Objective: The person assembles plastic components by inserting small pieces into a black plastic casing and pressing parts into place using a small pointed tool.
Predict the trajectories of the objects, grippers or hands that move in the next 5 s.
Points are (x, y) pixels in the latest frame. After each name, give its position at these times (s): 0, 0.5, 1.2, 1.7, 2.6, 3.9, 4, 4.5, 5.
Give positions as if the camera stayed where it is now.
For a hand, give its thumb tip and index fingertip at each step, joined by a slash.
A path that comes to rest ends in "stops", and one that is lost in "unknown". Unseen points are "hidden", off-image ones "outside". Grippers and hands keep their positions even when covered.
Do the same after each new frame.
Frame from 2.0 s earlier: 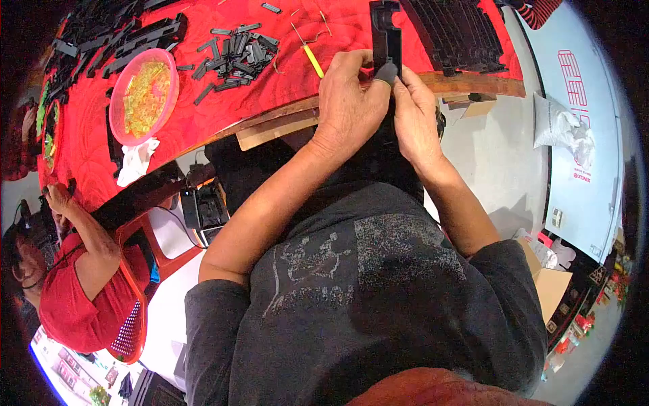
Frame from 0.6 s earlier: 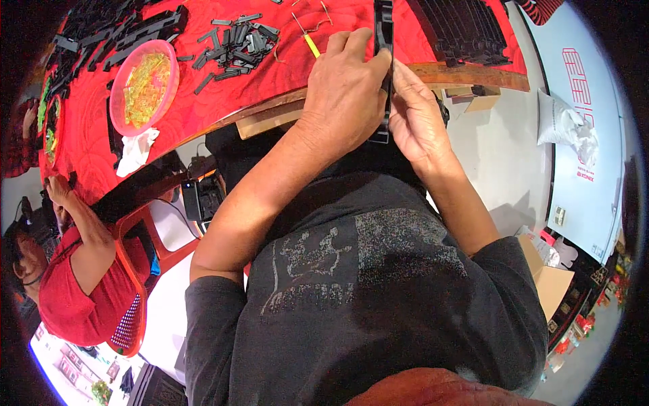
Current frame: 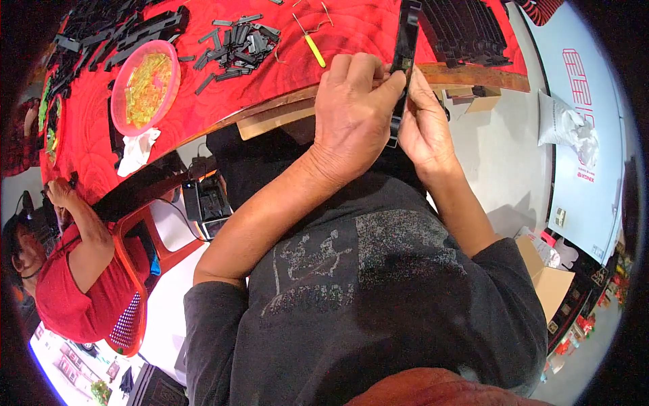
left hand: (374, 104)/(400, 74) (382, 108)/(400, 79) (398, 105)/(407, 84) (400, 113)/(405, 94) (391, 103)/(396, 85) (387, 115)/(405, 102) stops
right hand: (415, 82)/(398, 56) (416, 76)/(399, 53) (408, 84)/(397, 60) (409, 88)/(393, 63) (407, 89)/(393, 60) (404, 91)/(387, 61) (403, 90)/(385, 61) (404, 92)/(393, 65) (403, 92)/(387, 64)

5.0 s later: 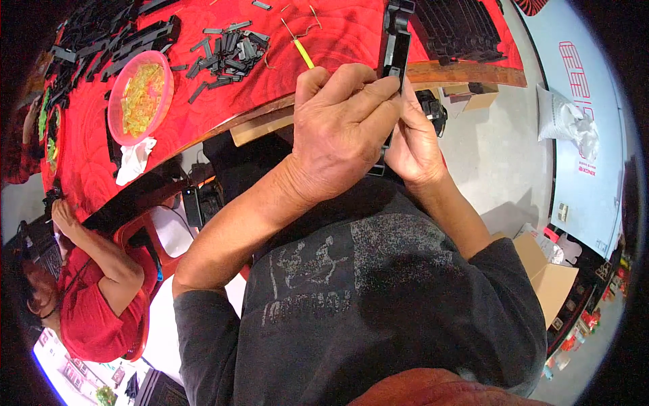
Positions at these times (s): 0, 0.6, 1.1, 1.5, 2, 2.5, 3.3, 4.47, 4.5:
long black plastic casing: (392, 77) (384, 80) (377, 93) (375, 95) (368, 96) (361, 105) (367, 114) (376, 110) (376, 110)
left hand: (378, 114)/(395, 99) (377, 125)/(379, 108) (353, 120)/(377, 97) (366, 123)/(375, 101) (339, 89)/(351, 67) (327, 92)/(340, 74) (328, 101)/(332, 93) (336, 99)/(342, 89) (341, 101)/(348, 91)
right hand: (397, 92)/(381, 64) (391, 93)/(375, 66) (379, 97)/(368, 75) (378, 97)/(367, 74) (387, 90)/(359, 71) (377, 106)/(350, 86) (385, 104)/(359, 104) (389, 124)/(377, 111) (390, 123)/(379, 112)

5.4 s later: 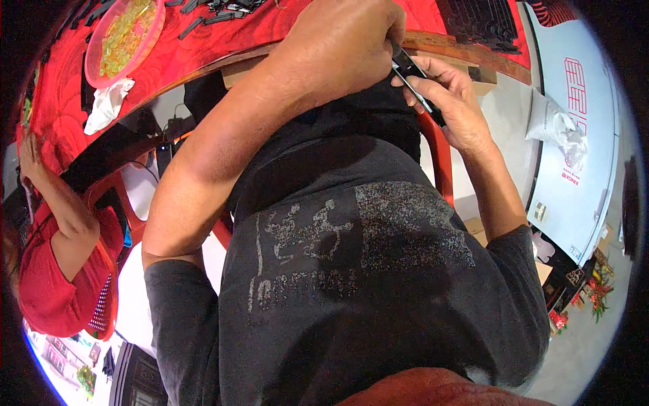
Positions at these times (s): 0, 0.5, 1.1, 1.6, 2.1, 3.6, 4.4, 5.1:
long black plastic casing: (402, 63) (401, 62) (403, 66) (400, 62) (404, 64) (411, 71) (400, 50) (395, 36)
left hand: (381, 44)/(385, 42) (376, 47)/(379, 45) (372, 54)/(368, 51) (372, 42)/(373, 39) (379, 48)/(382, 46) (391, 53)/(382, 42) (383, 35)/(373, 4) (385, 26)/(378, 12)
right hand: (408, 80)/(394, 68) (406, 79)/(392, 65) (405, 80)/(392, 68) (405, 78)/(393, 67) (405, 80)/(393, 66) (404, 79)/(391, 74) (397, 61)/(396, 48) (396, 50)/(385, 49)

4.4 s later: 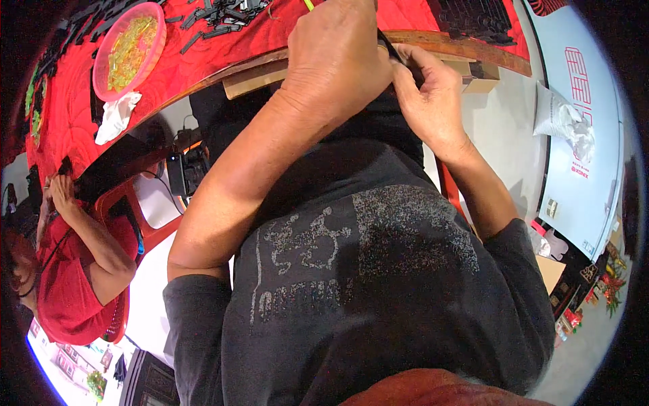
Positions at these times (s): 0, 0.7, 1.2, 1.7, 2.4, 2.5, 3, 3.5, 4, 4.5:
long black plastic casing: (390, 51) (387, 38) (377, 24) (380, 28) (384, 30) (382, 32) (381, 32) (380, 30) stops
left hand: (371, 38)/(358, 9) (376, 29)/(368, 16) (366, 6)/outside (371, 10)/outside (383, 12)/outside (382, 14)/outside (379, 12)/outside (375, 13)/outside outside/(357, 1) (356, 5)/outside
right hand: (389, 62)/(388, 50) (390, 52)/(379, 53) (381, 24)/(381, 22) (392, 33)/(397, 28) (400, 28)/(385, 15) (398, 31)/(382, 17) (396, 41)/(383, 21) (385, 46)/(380, 19) stops

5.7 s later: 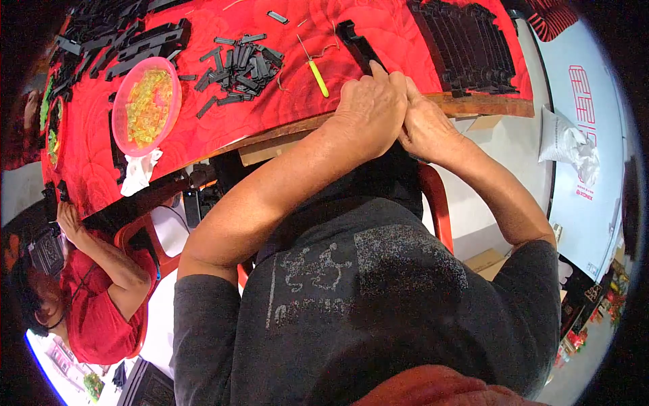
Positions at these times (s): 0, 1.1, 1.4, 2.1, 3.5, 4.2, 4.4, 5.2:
yellow-handled pointed tool: (315, 71) (315, 71) (315, 71) (315, 71) (315, 81) (304, 87) (339, 46) (383, 47)
left hand: (389, 104)/(385, 89) (387, 98)/(382, 78) (360, 68)/(367, 53) (364, 80)/(375, 66) (312, 62)/(292, 62) (306, 62)/(290, 50) (327, 37)/(327, 33) (360, 34)/(364, 30)
right hand: (390, 117)/(390, 100) (391, 114)/(382, 87) (390, 113)/(381, 80) (391, 113)/(382, 78) stops

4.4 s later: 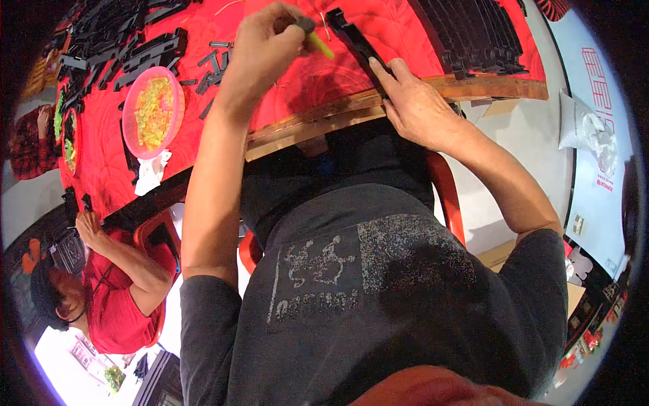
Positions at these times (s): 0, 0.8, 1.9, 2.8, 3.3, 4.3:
yellow-handled pointed tool: (314, 40) (356, 35) (352, 37) (347, 31) (362, 39) (357, 40)
left hand: (312, 30)/(313, 27) (347, 23)/(350, 18) (343, 28)/(349, 21) (337, 23)/(340, 16) (357, 31)/(356, 25) (357, 31)/(352, 26)

